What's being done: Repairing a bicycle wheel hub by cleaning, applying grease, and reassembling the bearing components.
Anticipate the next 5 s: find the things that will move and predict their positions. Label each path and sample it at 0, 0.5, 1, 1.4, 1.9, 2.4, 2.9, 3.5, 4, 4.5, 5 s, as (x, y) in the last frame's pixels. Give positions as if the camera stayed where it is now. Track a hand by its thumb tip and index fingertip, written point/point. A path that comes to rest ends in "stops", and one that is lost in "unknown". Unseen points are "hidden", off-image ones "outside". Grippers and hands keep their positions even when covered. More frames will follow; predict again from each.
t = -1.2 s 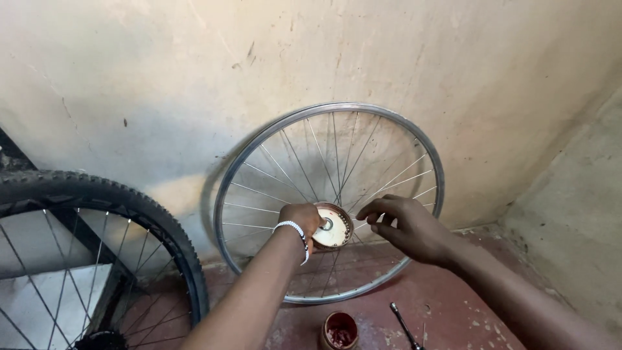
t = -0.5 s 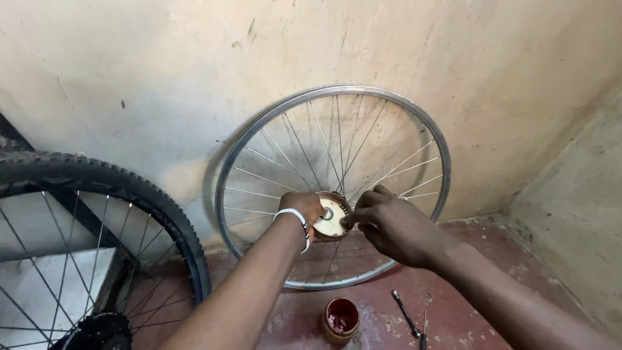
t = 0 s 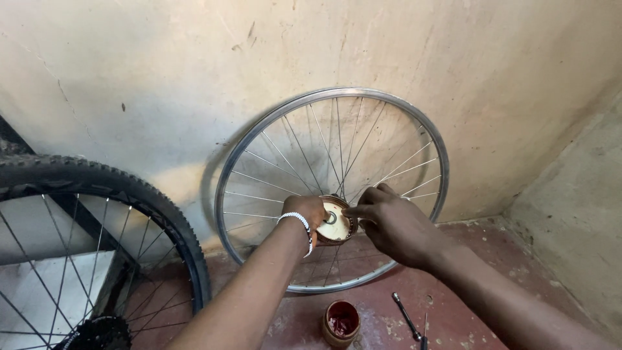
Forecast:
round lid holding ball bearings: (332, 220) (332, 222) (334, 225) (335, 225) (322, 207) (319, 203) (322, 206) (326, 204) stops
left hand: (316, 231)/(317, 224) (329, 222)/(324, 221) (327, 223)/(317, 224) (322, 231)/(319, 222) (312, 200)/(311, 201) (309, 196)/(305, 197) (307, 202)/(306, 208) (319, 196)/(314, 197) (317, 196)/(314, 198) (319, 196)/(314, 198) (320, 198)/(317, 201)
right hand: (366, 227)/(357, 224) (365, 222)/(359, 231) (356, 234)/(354, 225) (351, 230)/(350, 221) (367, 233)/(367, 230) (345, 245)/(350, 226) (335, 242)/(349, 220) (330, 260)/(350, 223) (339, 256)/(348, 225) (351, 267)/(349, 229) (353, 262)/(352, 224)

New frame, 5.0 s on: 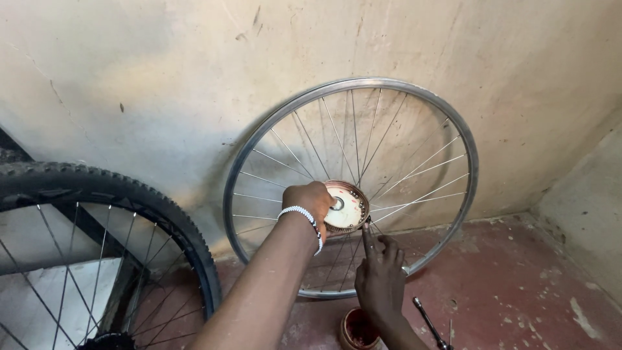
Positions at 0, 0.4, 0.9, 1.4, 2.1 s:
round lid holding ball bearings: (342, 206) (343, 210) (352, 216) (354, 219) (356, 222)
jar of red grease: (358, 331) (358, 331) (357, 327) (356, 310) (354, 313)
left hand: (332, 199)/(329, 202) (324, 200)/(331, 200) (341, 204)/(338, 207) (342, 218)/(344, 223) (342, 221)/(349, 227)
right hand: (368, 266)/(366, 226) (364, 263)/(360, 242) (358, 337)/(371, 301) (365, 321)/(368, 304) (367, 329)/(370, 305)

